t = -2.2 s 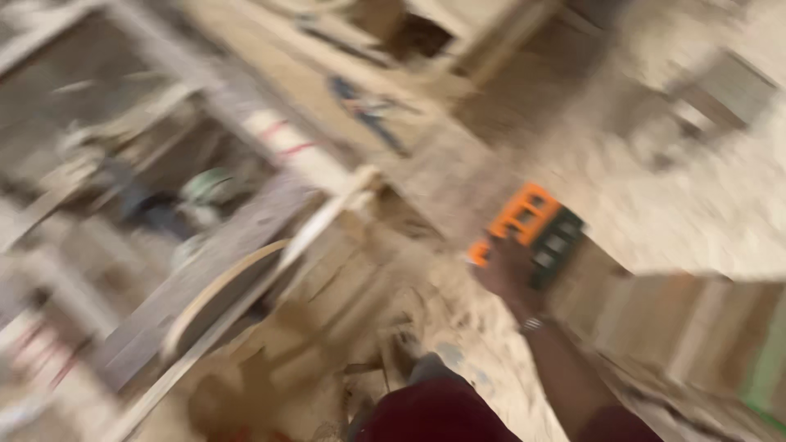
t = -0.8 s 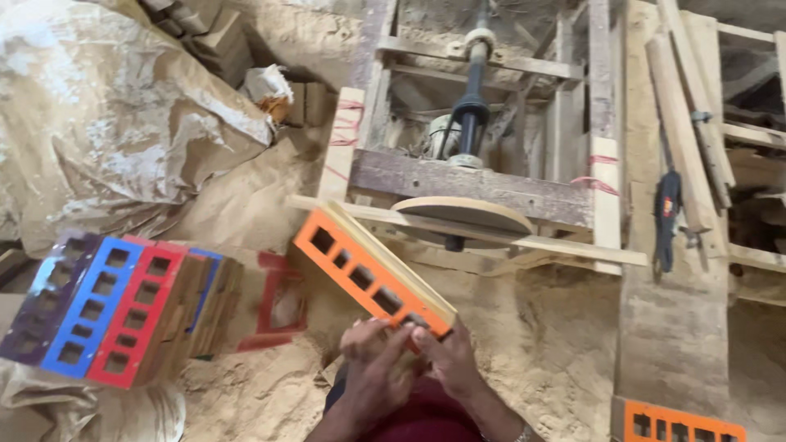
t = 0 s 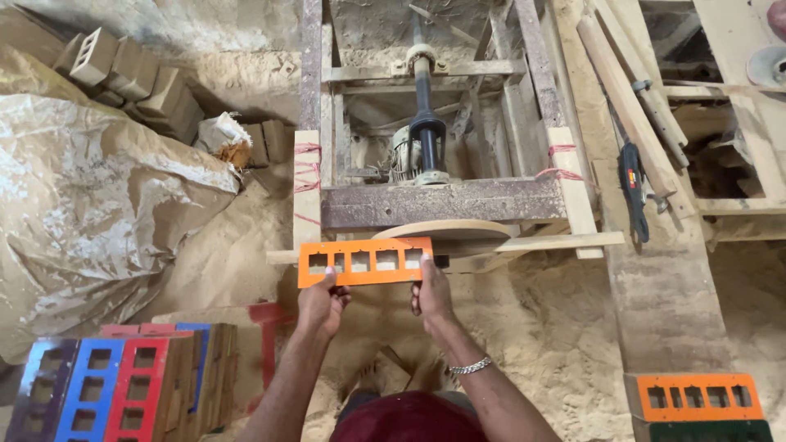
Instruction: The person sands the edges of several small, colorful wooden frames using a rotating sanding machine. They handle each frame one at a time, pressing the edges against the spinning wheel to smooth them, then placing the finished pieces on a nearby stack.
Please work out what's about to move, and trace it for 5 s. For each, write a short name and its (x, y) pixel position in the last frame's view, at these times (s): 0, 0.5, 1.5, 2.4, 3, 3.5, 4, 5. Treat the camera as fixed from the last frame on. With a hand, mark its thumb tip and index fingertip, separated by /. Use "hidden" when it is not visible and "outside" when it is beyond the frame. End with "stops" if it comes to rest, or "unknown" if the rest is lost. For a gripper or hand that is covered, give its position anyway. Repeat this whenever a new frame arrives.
orange-faced wooden frame: (366, 262) (431, 269) (458, 353) (441, 319) (490, 350) (363, 283) (363, 274) (483, 338)
left hand: (331, 272)/(337, 275) (401, 279)/(398, 276) (428, 348)/(422, 317) (424, 293)/(430, 298) (463, 320)/(463, 312) (333, 290)/(334, 280) (337, 281)/(341, 275) (455, 353)/(434, 325)
right hand: (428, 258)/(414, 274) (493, 260)/(479, 275) (469, 331)/(484, 317) (450, 279)/(436, 289) (482, 306)/(478, 315) (426, 284)/(409, 304) (422, 265)/(410, 279) (493, 335)/(510, 320)

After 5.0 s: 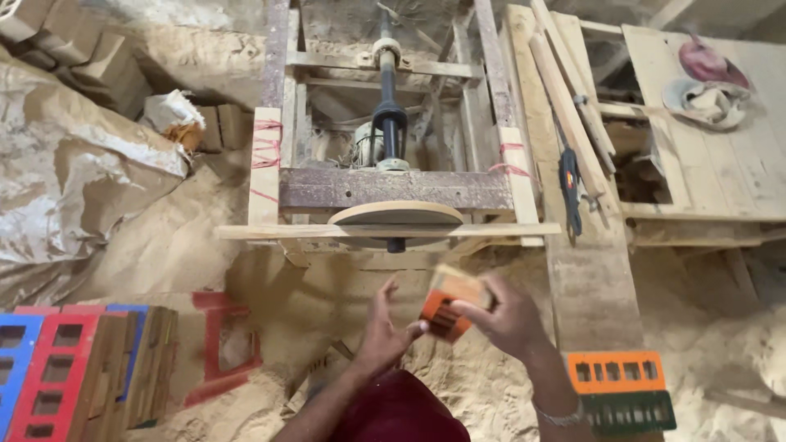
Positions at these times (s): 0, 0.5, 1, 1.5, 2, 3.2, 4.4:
orange-faced wooden frame: (452, 304) (375, 290) (393, 283) (464, 289) (424, 304) (384, 327) (357, 283)
left hand: (422, 322)/(402, 295) (362, 257)/(375, 267) (381, 250)/(384, 265) (456, 256)/(451, 266) (391, 288)/(392, 281) (370, 281)/(373, 267) (311, 309)/(335, 309)
right hand: (462, 301)/(479, 290) (392, 259)/(374, 266) (408, 246)/(395, 258) (481, 257)/(464, 264) (472, 296)/(475, 282) (428, 336)/(423, 321) (395, 233)/(391, 249)

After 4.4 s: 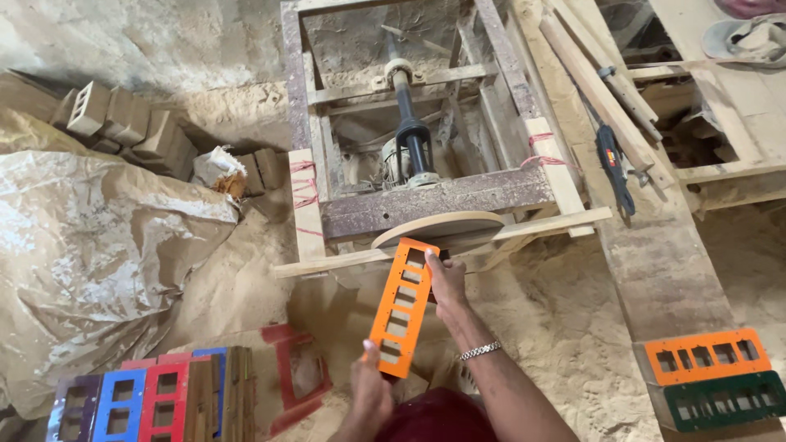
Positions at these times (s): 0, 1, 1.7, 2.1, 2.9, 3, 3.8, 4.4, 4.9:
orange-faced wooden frame: (403, 307) (467, 275) (446, 317) (429, 364) (407, 316) (398, 310) (425, 330) (469, 306) (404, 243)
left hand: (366, 341)/(388, 335) (420, 268)/(425, 260) (419, 283)/(425, 287) (399, 348)/(395, 315) (376, 338)/(393, 334) (362, 331)/(380, 330) (387, 378)/(360, 363) (409, 358)/(400, 337) (362, 252)/(364, 250)
right hand: (428, 251)/(428, 267) (506, 260)/(498, 267) (479, 342)/(461, 344) (426, 325)/(428, 312) (428, 251)/(429, 268) (427, 252)/(431, 270) (485, 309)/(463, 296) (527, 302)/(493, 287) (451, 233)/(437, 239)

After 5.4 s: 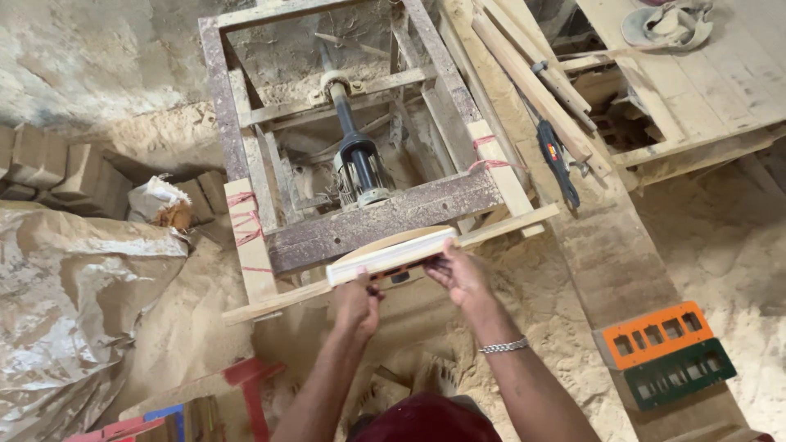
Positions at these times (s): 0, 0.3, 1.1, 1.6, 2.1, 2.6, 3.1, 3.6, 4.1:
orange-faced wooden frame: (392, 257) (445, 249) (620, 304) (602, 295) (620, 298) (639, 302) (658, 306) stops
red-faced wooden frame: hidden hidden hidden hidden outside outside (438, 385) (371, 301) (383, 287)
left hand: (362, 270)/(363, 270) (420, 255)/(421, 256) (448, 353)/(446, 352) (365, 389)/(358, 386) outside outside (399, 402)/(404, 410) (340, 310)/(341, 312) (358, 308)/(359, 310)
right hand: (447, 243)/(436, 251) (503, 232)/(487, 241) (584, 335)/(598, 322) (569, 320)/(592, 301) (499, 332)/(515, 316) outside/(377, 414) (487, 373)/(478, 360) (431, 280)/(417, 298) (443, 265)/(432, 283)

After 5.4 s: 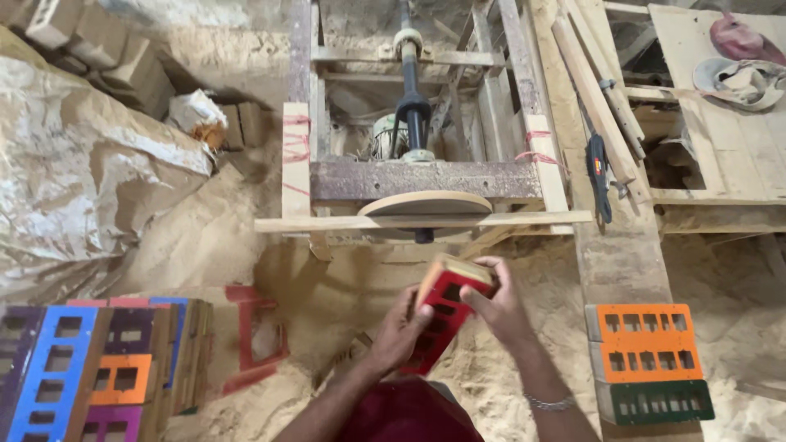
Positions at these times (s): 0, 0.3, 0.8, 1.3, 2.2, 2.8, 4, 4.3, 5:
red-faced wooden frame: (442, 317) (405, 288) (433, 275) (488, 262) (340, 233) (392, 231) (430, 311) (402, 287) (475, 272)
left hand: (433, 305)/(431, 286) (389, 257)/(398, 265) (419, 250)/(419, 259) (478, 244)/(474, 243) (311, 241)/(305, 231) (364, 238)/(357, 230) (420, 295)/(424, 283) (384, 260)/(400, 268) (462, 246)/(467, 258)
right hand: (465, 290)/(474, 266) (420, 255)/(405, 258) (444, 244)/(433, 255) (501, 233)/(485, 246) (400, 226)/(390, 248) (455, 221)/(443, 241) (453, 264)/(452, 264) (417, 251)/(397, 266) (489, 240)/(472, 251)

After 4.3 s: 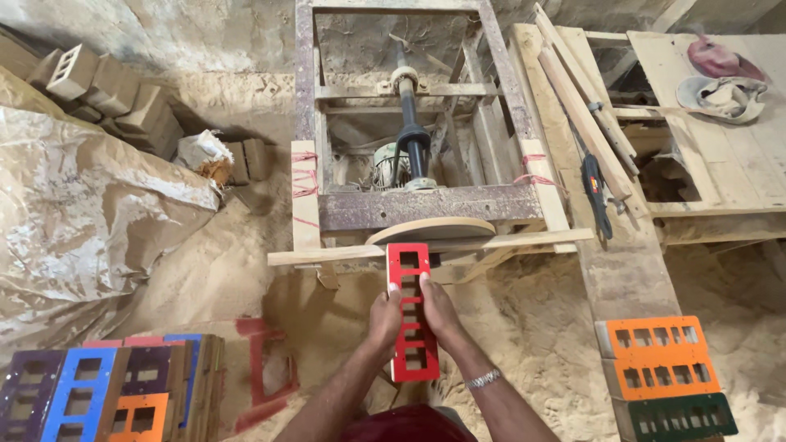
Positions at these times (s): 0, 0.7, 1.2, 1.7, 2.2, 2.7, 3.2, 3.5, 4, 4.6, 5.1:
red-faced wooden frame: (413, 312) (484, 292) (495, 334) (464, 270) (433, 297) (442, 292) (420, 340) (404, 309) (410, 310) (372, 299) (455, 282)
left hand: (393, 286)/(409, 292) (470, 267)/(475, 278) (459, 308)/(460, 301) (418, 261)/(429, 256) (405, 256)/(417, 264) (410, 252)/(417, 253) (429, 298)/(430, 279) (372, 349)/(377, 356) (379, 343)/(398, 338) (321, 301)/(321, 294) (409, 275)/(416, 267)
right hand: (426, 275)/(406, 290) (496, 259)/(479, 270) (492, 303)/(492, 304) (518, 255)/(499, 264) (482, 315)/(445, 328) (493, 303)/(469, 310) (454, 306)/(445, 299) (444, 272)/(429, 275) (433, 256)/(425, 270) (431, 300)/(430, 295) (499, 280)/(493, 284)

